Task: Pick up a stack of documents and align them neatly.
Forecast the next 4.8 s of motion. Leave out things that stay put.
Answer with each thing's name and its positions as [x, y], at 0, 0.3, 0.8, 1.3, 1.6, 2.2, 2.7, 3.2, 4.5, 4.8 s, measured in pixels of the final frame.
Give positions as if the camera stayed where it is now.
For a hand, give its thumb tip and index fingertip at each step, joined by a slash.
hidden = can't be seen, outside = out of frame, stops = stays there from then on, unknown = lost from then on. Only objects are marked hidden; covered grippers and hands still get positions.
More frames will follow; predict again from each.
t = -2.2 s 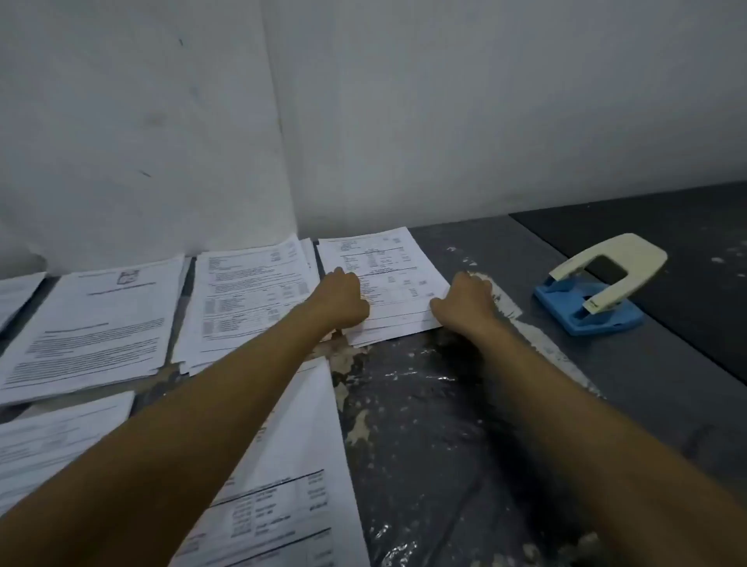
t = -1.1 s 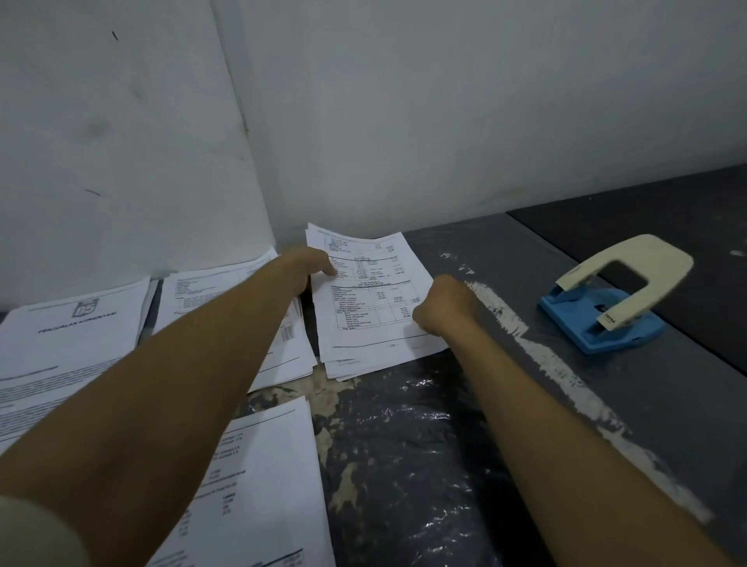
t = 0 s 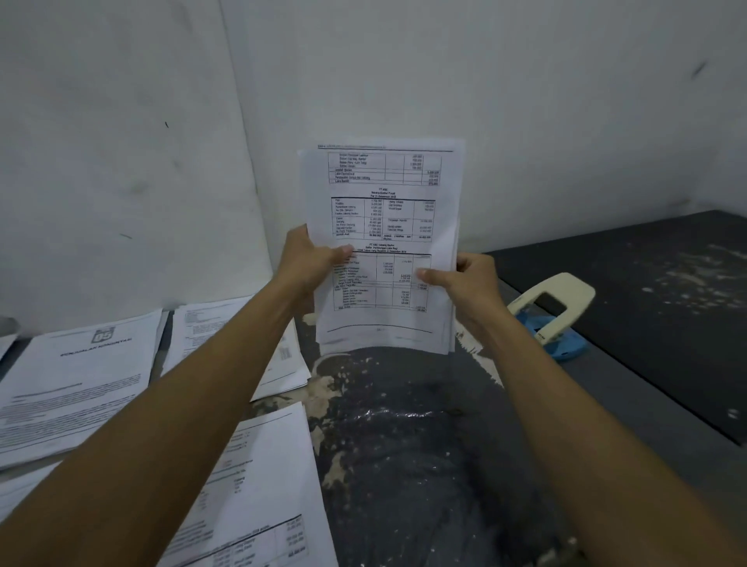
stack of printed documents with tables: [381, 246] [393, 286] [400, 292] [407, 306] [406, 297] [402, 300] [401, 299] [400, 300] [430, 299] [457, 325]
left hand: [353, 247]/[346, 231] [361, 251]/[352, 234] [368, 263]/[357, 248] [380, 284]/[370, 261] [387, 277]/[375, 257] [376, 287]/[369, 270] [379, 284]/[366, 264] [379, 284]/[369, 265] [399, 285]/[391, 276] [427, 319]/[420, 307]
right hand: [416, 276]/[423, 262] [435, 265]/[438, 251] [441, 285]/[445, 267] [449, 306]/[469, 274] [442, 301]/[443, 279] [442, 292]/[449, 275] [433, 304]/[450, 275] [448, 296]/[455, 268] [478, 281]/[475, 275] [530, 281]/[527, 273]

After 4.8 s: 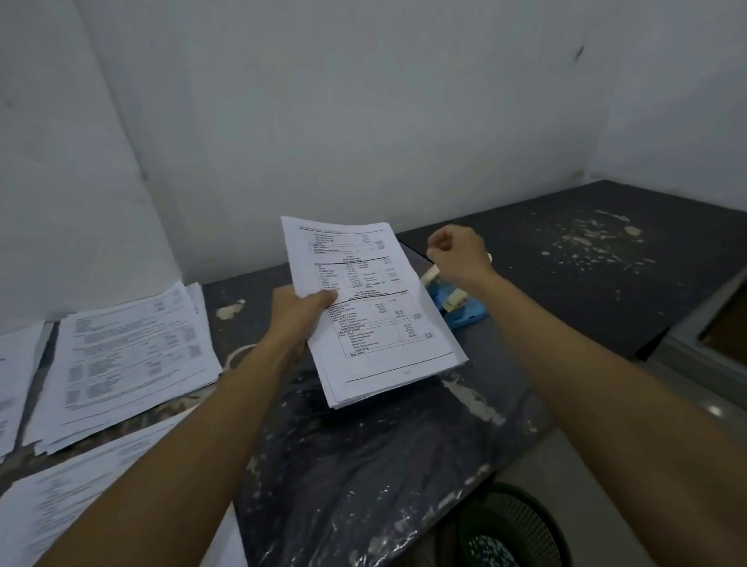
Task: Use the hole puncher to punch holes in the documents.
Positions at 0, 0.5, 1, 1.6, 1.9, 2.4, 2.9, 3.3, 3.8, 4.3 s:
stack of printed documents with tables: [364, 302] [377, 323] [381, 323] [367, 322] [364, 322] [377, 322] [399, 316] [416, 315] [426, 315] [430, 319]
blue and cream hole puncher: [456, 298] [454, 295] [453, 298] [449, 300] [448, 301] [450, 299] [469, 292] stops
left hand: [336, 298]/[329, 288] [353, 319]/[347, 311] [356, 315]/[350, 306] [338, 313]/[330, 305] [336, 313]/[328, 305] [348, 313]/[341, 305] [375, 310]/[368, 302] [392, 307]/[382, 301] [402, 306]/[393, 298] [406, 315]/[398, 306]
right hand: [432, 252]/[429, 245] [454, 251]/[461, 244] [452, 267]/[461, 240] [437, 270]/[438, 241] [441, 252]/[439, 234] [435, 283]/[431, 244] [448, 263]/[438, 258] [440, 247]/[448, 253] [437, 250]/[442, 256] [449, 257]/[446, 276]

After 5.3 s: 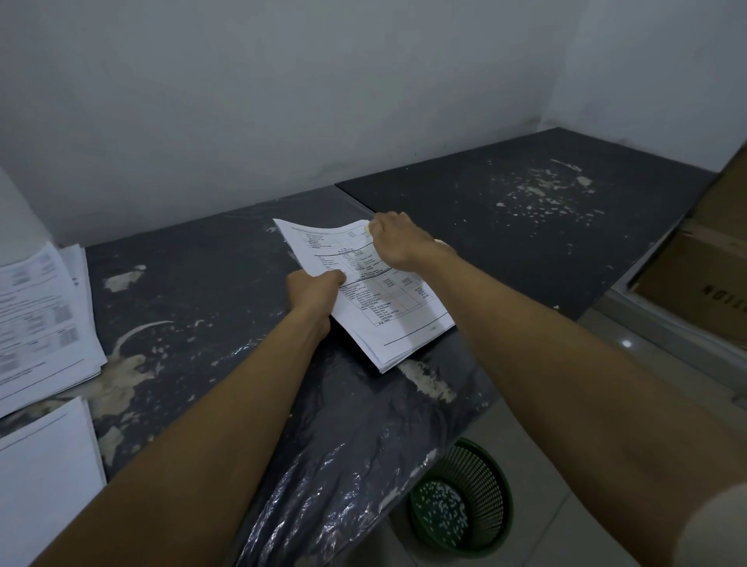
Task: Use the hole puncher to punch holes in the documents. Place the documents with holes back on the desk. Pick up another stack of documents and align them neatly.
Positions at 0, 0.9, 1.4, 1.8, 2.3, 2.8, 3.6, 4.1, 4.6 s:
stack of printed documents with tables: [366, 283] [368, 280] [350, 274] [293, 274] [189, 276] [199, 274] [186, 279] stops
stack of printed documents with lists and tables: [42, 479] [42, 479] [42, 479] [42, 479] [42, 479] [42, 479] [42, 479] [42, 479] [61, 553]
blue and cream hole puncher: [411, 248] [414, 249] [416, 249] [400, 260] stops
left hand: [344, 279]/[337, 266] [346, 281]/[339, 270] [322, 277]/[314, 266] [261, 272]/[254, 259] [144, 275]/[131, 265] [126, 279]/[108, 260] [123, 283]/[106, 274] outside outside
right hand: [380, 228]/[378, 236] [358, 205]/[375, 228] [370, 196]/[383, 209] [368, 201]/[381, 181] [282, 286]/[287, 276] [269, 267]/[267, 267] [230, 262]/[240, 249] [110, 375]/[132, 372] [44, 494]/[84, 430]

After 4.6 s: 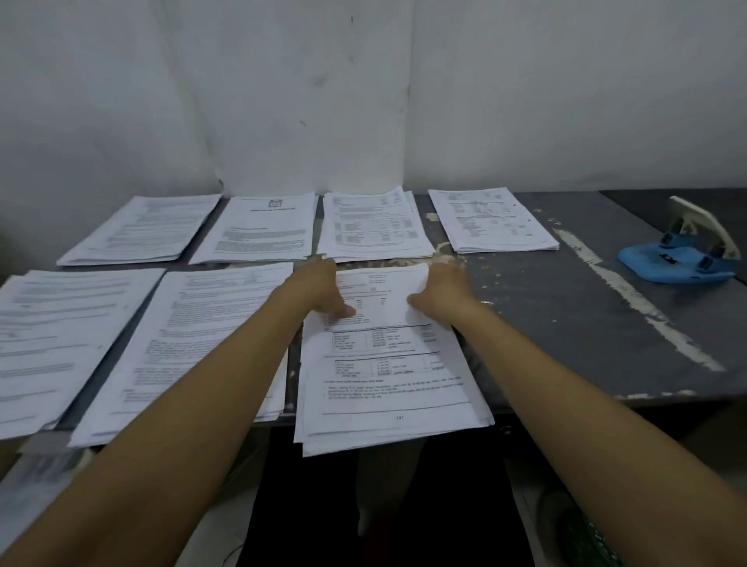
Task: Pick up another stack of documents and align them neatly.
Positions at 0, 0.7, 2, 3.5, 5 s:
stack of printed documents with lists and tables: [383, 345] [384, 341] [391, 197] [389, 215] [390, 217]
left hand: [356, 315]/[334, 277] [358, 315]/[332, 266] [335, 155]/[321, 149] [359, 188]/[348, 170] [366, 198]/[355, 180]
right hand: [412, 297]/[429, 278] [411, 306]/[420, 291] [459, 155]/[472, 144] [441, 216]/[444, 204] [451, 214]/[449, 195]

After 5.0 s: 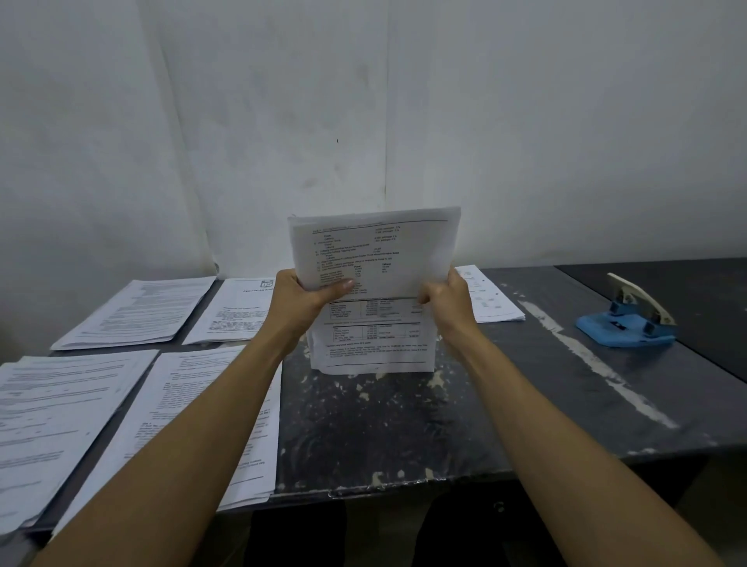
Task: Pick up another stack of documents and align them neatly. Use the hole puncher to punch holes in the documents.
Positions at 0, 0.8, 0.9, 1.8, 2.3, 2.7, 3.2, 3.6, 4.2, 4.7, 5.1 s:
stack of printed documents with lists and tables: [373, 295] [460, 278] [479, 282] [575, 327] [597, 328] [599, 332] [598, 335] [594, 335] [584, 331] [595, 335] [598, 330]
blue and cream hole puncher: [627, 320] [627, 320] [627, 320] [645, 311] [651, 310] [650, 310] [646, 314] [641, 310] [645, 321] stops
left hand: [353, 284]/[343, 269] [432, 265]/[427, 256] [450, 270]/[444, 262] [541, 314]/[537, 305] [560, 314]/[553, 304] [565, 319]/[556, 310] [563, 323]/[559, 315] [565, 323]/[561, 314] [564, 324]/[561, 314] [566, 323]/[559, 314] [564, 318]/[562, 307]
right hand: [424, 294]/[422, 279] [503, 262]/[503, 267] [521, 267]/[523, 273] [625, 270]/[618, 288] [629, 275]/[616, 285] [621, 273]/[613, 285] [619, 276]/[606, 283] [611, 289]/[604, 282] [597, 309]/[598, 294] [613, 274]/[605, 282] [616, 270]/[608, 281]

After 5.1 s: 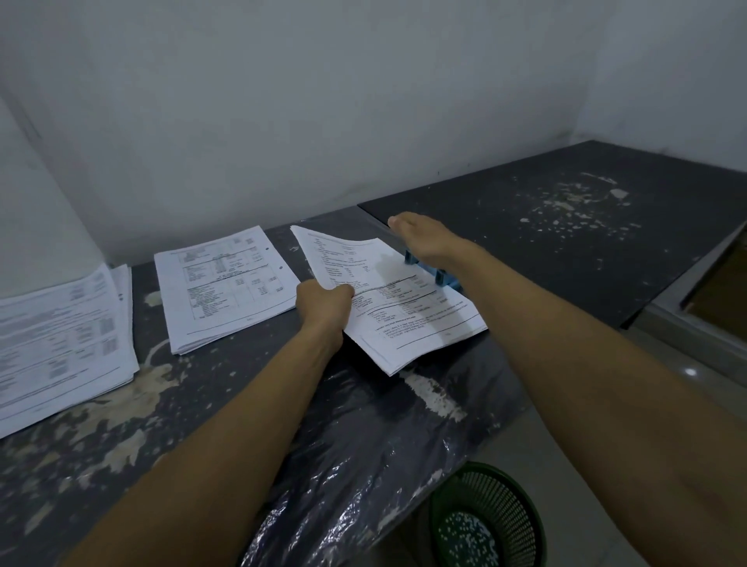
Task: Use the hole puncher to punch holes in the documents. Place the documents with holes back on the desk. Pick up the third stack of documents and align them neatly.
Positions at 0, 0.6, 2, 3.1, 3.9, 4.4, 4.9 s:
stack of printed documents with lists and tables: [389, 296] [311, 313] [92, 552] outside stops
uneven stack of printed documents: [55, 345] [55, 345] [55, 345] [55, 345] [48, 351] [46, 346] [21, 284]
blue and cream hole puncher: [432, 265] [411, 278] stops
left hand: [349, 292]/[346, 278] [271, 298]/[264, 285] outside outside outside outside outside
right hand: [392, 218]/[391, 231] [371, 240]/[363, 220] [173, 468]/[187, 482] [79, 403]/[81, 413] [85, 360]/[94, 342] [88, 350]/[94, 335] [62, 340]/[57, 312]

